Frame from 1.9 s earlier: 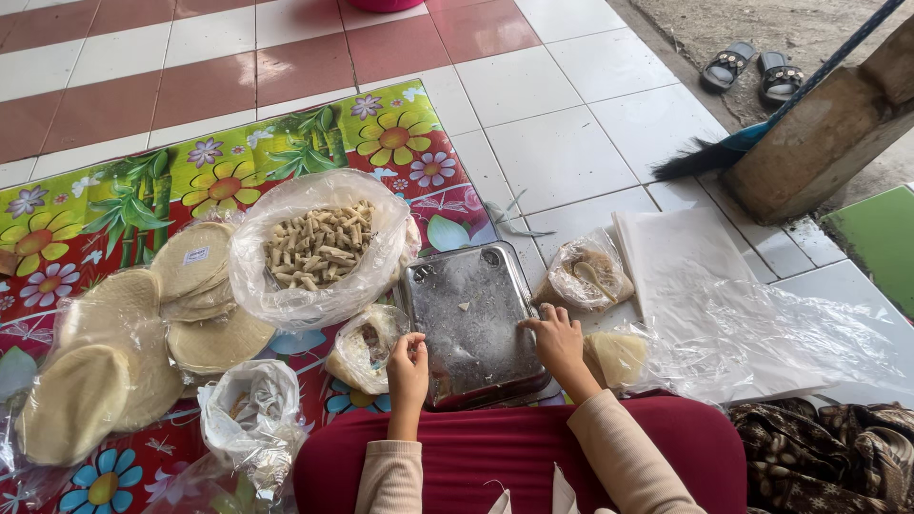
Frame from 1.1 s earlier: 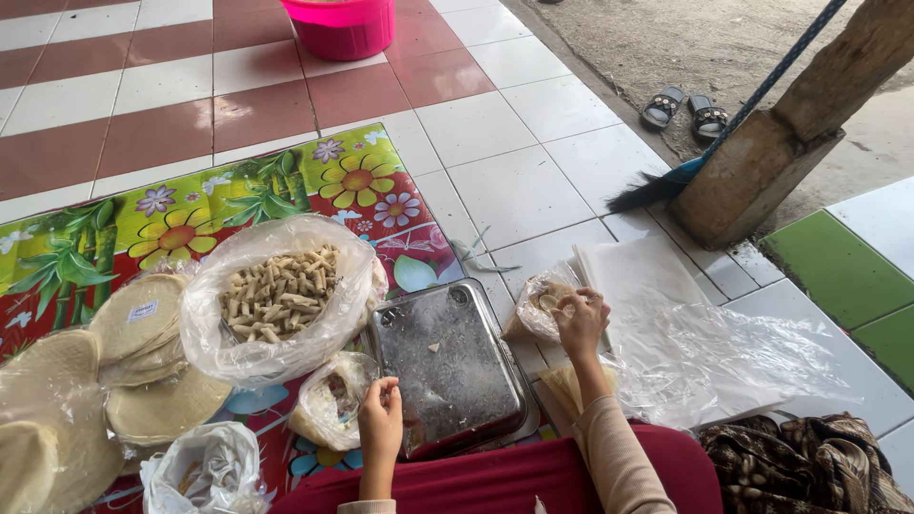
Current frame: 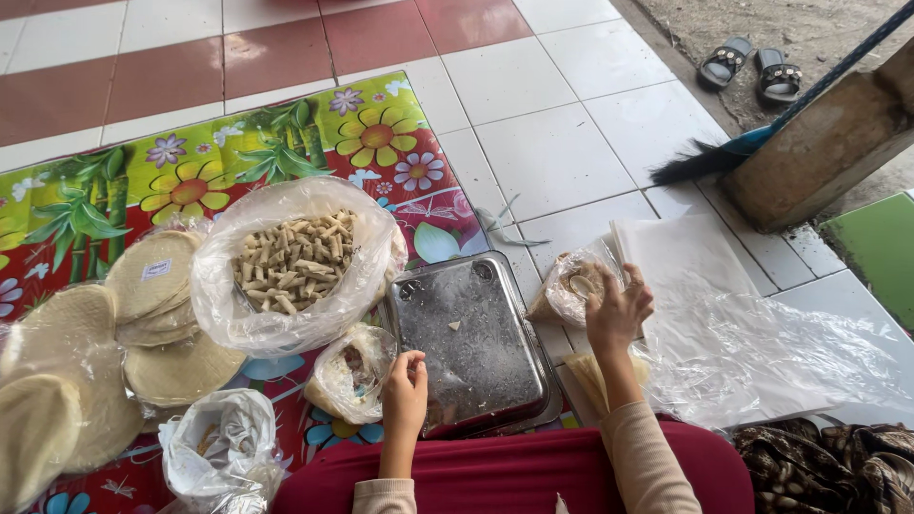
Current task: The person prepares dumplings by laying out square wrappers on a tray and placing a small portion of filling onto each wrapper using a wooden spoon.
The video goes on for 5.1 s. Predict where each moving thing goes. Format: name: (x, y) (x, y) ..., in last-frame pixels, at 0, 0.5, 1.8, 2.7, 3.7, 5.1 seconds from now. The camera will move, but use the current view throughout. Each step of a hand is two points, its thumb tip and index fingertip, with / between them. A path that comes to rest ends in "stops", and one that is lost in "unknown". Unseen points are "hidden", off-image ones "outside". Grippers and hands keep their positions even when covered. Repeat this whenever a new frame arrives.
small clear plastic bag of triangular wrappers: (593, 381) (593, 381) (593, 381) (593, 381) (628, 381) (665, 356)
left hand: (421, 363)/(421, 356) (412, 351)/(409, 343) (413, 355)/(411, 348) (414, 364)/(412, 356) (574, 375)/(570, 355) (643, 333)/(645, 337)
right hand: (594, 299)/(602, 272) (458, 334)/(459, 330) (493, 331)/(477, 325) (592, 325)/(585, 311) (649, 349)/(650, 344) (714, 347)/(718, 340)

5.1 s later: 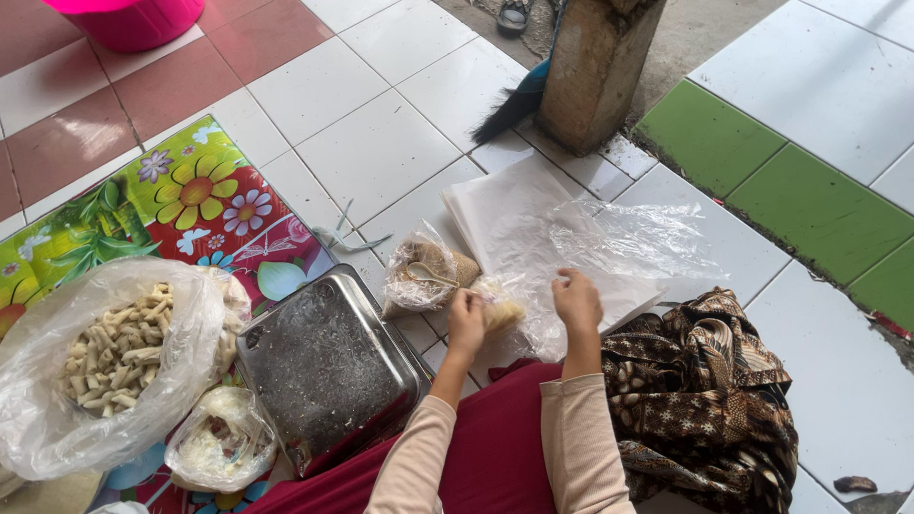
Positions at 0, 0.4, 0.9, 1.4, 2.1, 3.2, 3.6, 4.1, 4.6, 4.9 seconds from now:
small clear plastic bag of triangular wrappers: (504, 310) (512, 314) (498, 296) (504, 315) (492, 318) (592, 303) stops
stack of triangular wrappers: hidden hidden hidden hidden hidden hidden (655, 307) (344, 374) (310, 317) (301, 324)
left hand: (481, 296)/(487, 298) (439, 299)/(446, 298) (529, 309)/(508, 283) (462, 311)/(459, 297) (463, 339)/(445, 319) (561, 321)/(546, 292) (522, 325)/(513, 290) (347, 390)/(352, 374) (290, 336)/(277, 318) (302, 350)/(287, 354)
right hand: (555, 283)/(562, 275) (557, 294)/(566, 293) (538, 288)/(521, 274) (544, 300)/(554, 303) (504, 311)/(516, 300) (642, 303)/(643, 295) (664, 298)/(668, 289) (351, 364)/(346, 351) (315, 322)/(325, 301) (316, 323)/(324, 308)

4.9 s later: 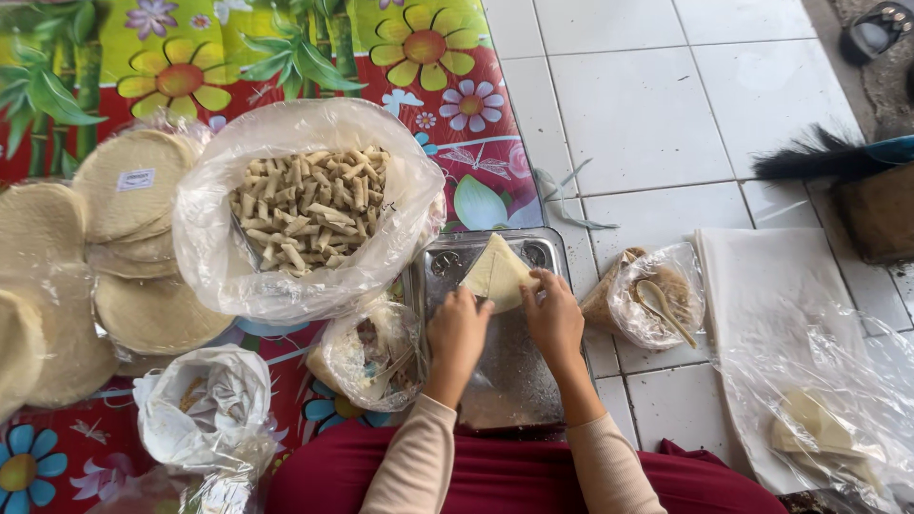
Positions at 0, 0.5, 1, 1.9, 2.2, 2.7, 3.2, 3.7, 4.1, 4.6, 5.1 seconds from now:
single triangular wrapper: hidden (505, 337) (498, 333) (498, 333) (498, 333) (498, 333) (498, 333) (513, 330) (515, 310) (518, 296) (518, 296)
single triangular wrapper: hidden hidden hidden (504, 362) (505, 360) (509, 318) stops
left hand: (489, 304)/(469, 297) (485, 325)/(466, 321) (470, 285)/(466, 286) (474, 326)/(467, 326) (481, 288)/(462, 275) (482, 282)/(475, 280) (485, 399)/(475, 402) (507, 339)/(494, 329) (507, 315)/(495, 297) (492, 334)/(477, 321) (486, 320)/(479, 322)
right hand: (525, 289)/(536, 275) (526, 346)/(531, 333) (528, 317)/(532, 305) (504, 364)/(506, 333) (520, 360)/(530, 335) (523, 305)/(539, 277) (512, 374)/(507, 332) (527, 351)/(523, 330) (530, 367)/(535, 348) (531, 376)/(545, 370) (526, 372)/(541, 376)

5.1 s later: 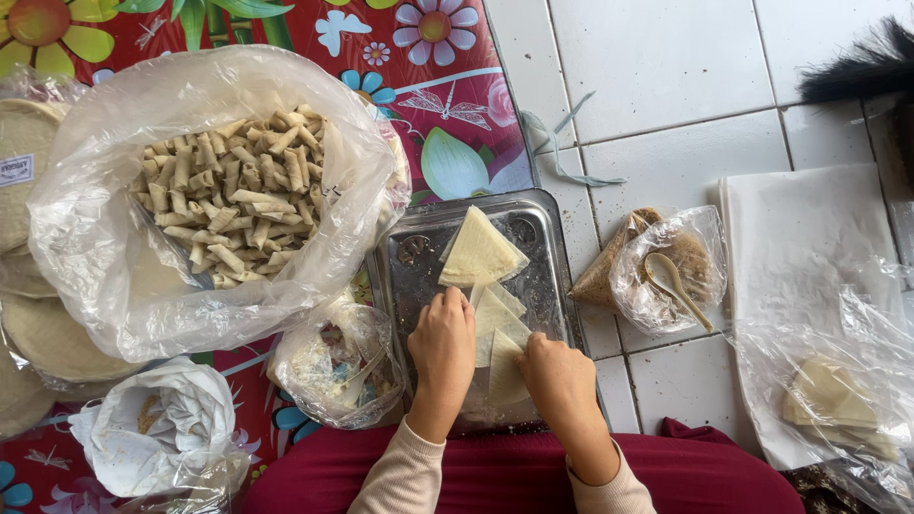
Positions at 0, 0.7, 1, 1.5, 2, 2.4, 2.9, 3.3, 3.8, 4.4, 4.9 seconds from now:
stack of triangular wrappers: (480, 251) (485, 246) (477, 240) (425, 235) (476, 246) (482, 346) (393, 354) (436, 355) (424, 337) (440, 345) (465, 336)
single triangular wrapper: (507, 371) (510, 346) (506, 342) (502, 340) (502, 341) (507, 326) (512, 311) (507, 301) stops
left hand: (468, 305)/(460, 307) (472, 264)/(441, 244) (460, 256)/(447, 251) (425, 248)/(415, 236) (471, 270)/(463, 246) (462, 349)/(473, 320) (388, 359)/(390, 334) (440, 360)/(435, 333) (423, 336)/(432, 322) (435, 341)/(444, 327) (470, 340)/(467, 321)
right hand: (519, 356)/(536, 359) (527, 322)/(544, 327) (519, 336)/(535, 322) (498, 365)/(525, 370) (523, 305)/(547, 279) (513, 370)/(519, 320) (533, 337)/(546, 318) (522, 354)/(538, 331) (535, 354)/(551, 331) (523, 360)/(532, 339) (484, 369)/(499, 332)

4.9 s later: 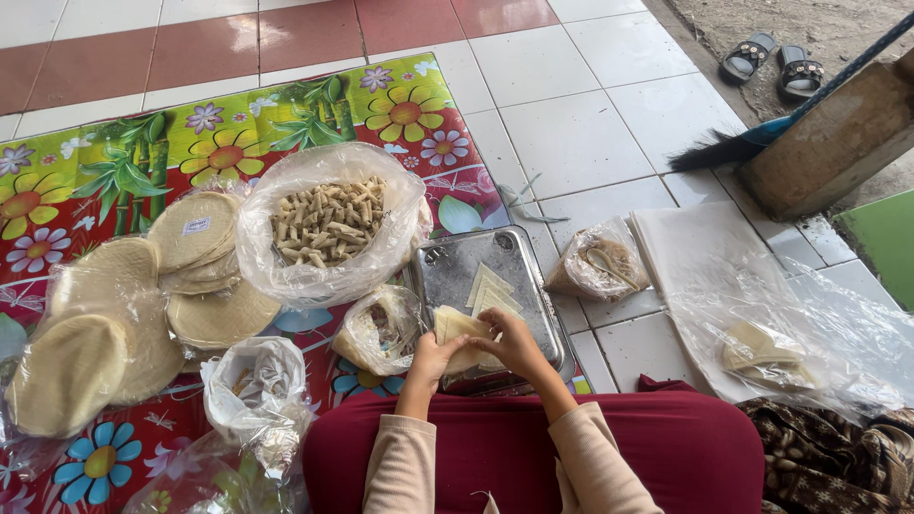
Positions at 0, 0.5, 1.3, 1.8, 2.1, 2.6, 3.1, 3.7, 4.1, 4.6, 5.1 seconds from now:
stack of triangular wrappers: (460, 333) (449, 247) (429, 240) (424, 237) (423, 238) (437, 240) (438, 236) (421, 237) stops
single triangular wrapper: hidden (466, 245) (465, 232) (461, 222) stops
single triangular wrapper: hidden hidden hidden hidden hidden (456, 253) (459, 249) (487, 236) (469, 248) (476, 250) (476, 250)
left hand: (464, 336)/(462, 331) (449, 261)/(447, 262) (418, 260)/(411, 256) (418, 256)/(411, 253) (424, 256)/(415, 252) (449, 258)/(447, 251) (446, 255)/(447, 253) (420, 259)/(408, 256) (417, 260)/(408, 257) (420, 265)/(397, 246) (465, 271)/(453, 260)
right hand: (472, 341)/(480, 318) (479, 253)/(484, 248) (484, 248)/(487, 241) (480, 275)/(486, 262) (477, 265)/(480, 255) (475, 261)/(478, 256) (473, 259)/(472, 255) (498, 242)/(497, 238) (483, 250)/(485, 237) (494, 287)/(498, 278) (495, 291)/(494, 287)

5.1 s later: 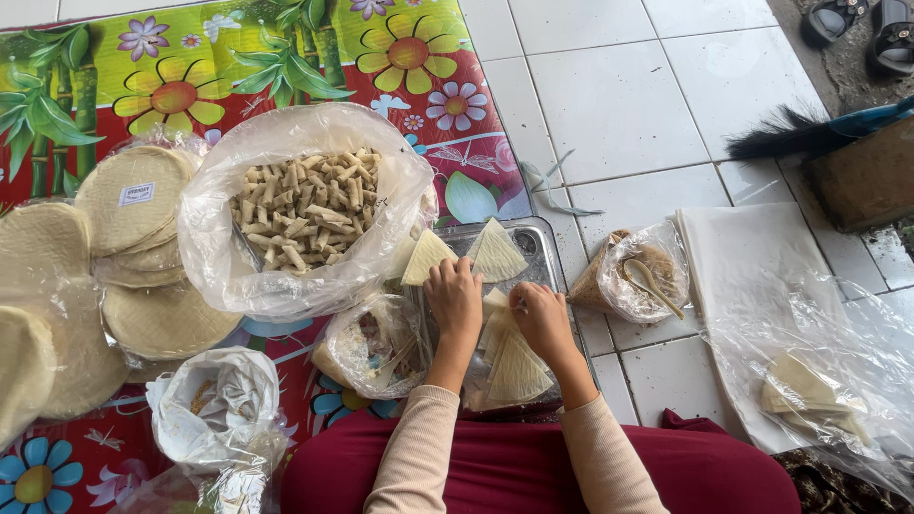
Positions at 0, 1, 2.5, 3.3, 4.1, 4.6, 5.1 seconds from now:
single triangular wrapper: (496, 300) (492, 311) (493, 303) (497, 296) (503, 282) stops
left hand: (479, 276)/(466, 261) (422, 259)/(412, 252) (485, 284)/(477, 279) (481, 283)/(472, 275) (489, 307)/(482, 294) (487, 304)/(484, 291) (473, 269)/(466, 256)
right hand: (514, 306)/(514, 302) (515, 307)/(511, 288) (508, 307)/(508, 300) (512, 301)/(516, 280) (527, 346)/(535, 323) (529, 353)/(536, 333) (542, 308)/(543, 295)

